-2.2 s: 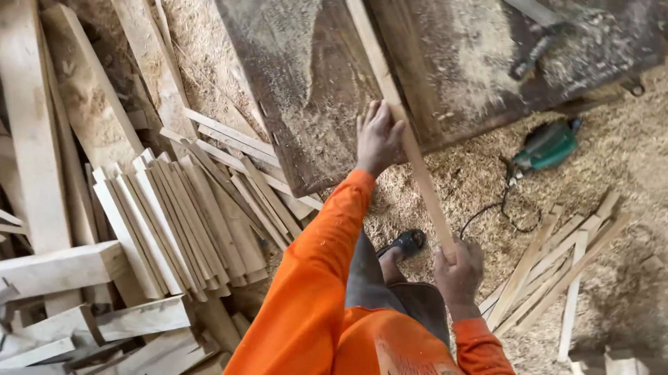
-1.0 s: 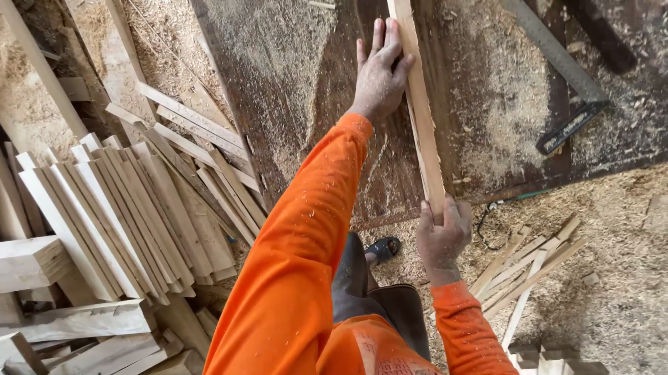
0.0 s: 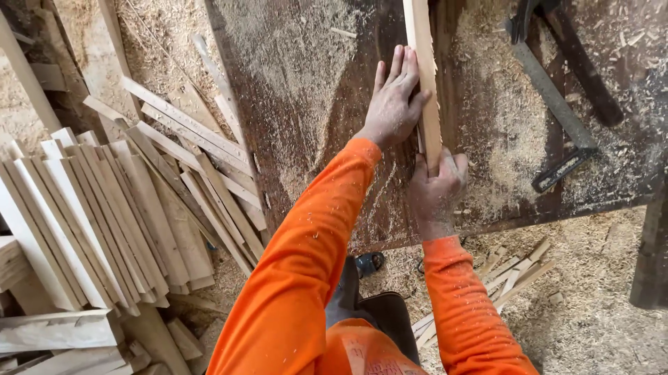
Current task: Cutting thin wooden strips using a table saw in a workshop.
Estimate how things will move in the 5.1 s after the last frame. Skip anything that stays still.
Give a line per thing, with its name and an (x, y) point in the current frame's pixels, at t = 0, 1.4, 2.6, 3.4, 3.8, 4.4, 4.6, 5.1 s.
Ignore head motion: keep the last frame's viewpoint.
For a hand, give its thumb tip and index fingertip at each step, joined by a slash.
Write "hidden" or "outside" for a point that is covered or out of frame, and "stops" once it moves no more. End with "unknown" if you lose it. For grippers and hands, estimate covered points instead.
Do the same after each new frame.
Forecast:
long pale wooden strip: (422, 63) hidden (449, 150) (448, 85) (438, 61) (447, 35) (445, 74) (431, 227)
right hand: (420, 153)/(442, 149) (492, 369)/(542, 329) (450, 264)/(458, 260) (448, 187)/(461, 182) (442, 155)/(456, 149) (445, 116)/(460, 108) (445, 153)/(460, 157) (498, 336)/(489, 335)

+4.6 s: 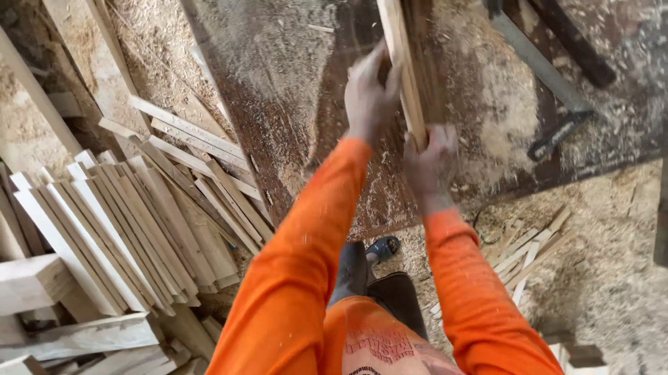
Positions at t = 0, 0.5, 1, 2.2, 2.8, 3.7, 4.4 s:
long pale wooden strip: (401, 57) (404, 197) (407, 218) (419, 139) (424, 133) (419, 72) (408, 34)
thin wooden offcut strip: hidden (419, 155) (544, 315) (498, 283) stops
left hand: (402, 63)/(388, 38) (420, 232)/(423, 223) (408, 229)/(419, 229) (425, 145)/(407, 113) (425, 121)/(411, 91) (415, 27)/outside (426, 69)/(404, 30)
right hand: (409, 129)/(425, 131) (475, 294)/(470, 295) outside (434, 253)/(443, 248) (437, 241)/(443, 238) (431, 174)/(437, 175) (422, 132)/(438, 96)

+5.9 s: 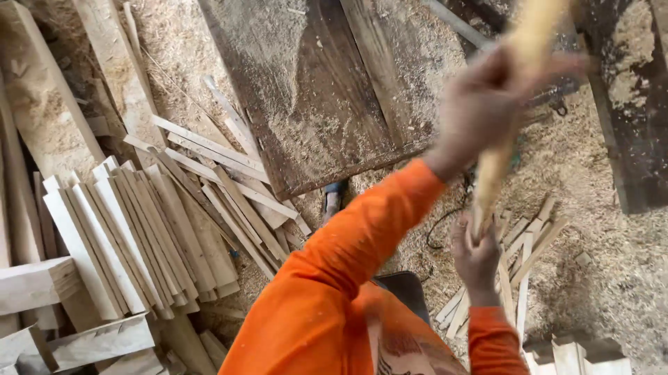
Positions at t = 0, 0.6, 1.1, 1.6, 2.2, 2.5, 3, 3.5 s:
long pale wooden strip: (511, 104) (389, 113) (389, 105) (382, 80) (377, 54) (365, 36) (367, 28) (374, 81)
left hand: (527, 70)/(524, 72) (398, 126)/(382, 101) (393, 102)/(378, 81) (384, 69)/(368, 49) (371, 30)/(363, 15) (380, 60)/(361, 38) (375, 39)/(356, 16) (381, 112)/(373, 115)
right hand: (453, 230)/(475, 209) (416, 214)/(423, 210) (411, 194)/(414, 197) (401, 156)/(407, 157) (388, 116)/(398, 116) (377, 98)/(389, 91) (370, 75)/(382, 69) (396, 160)/(405, 156)

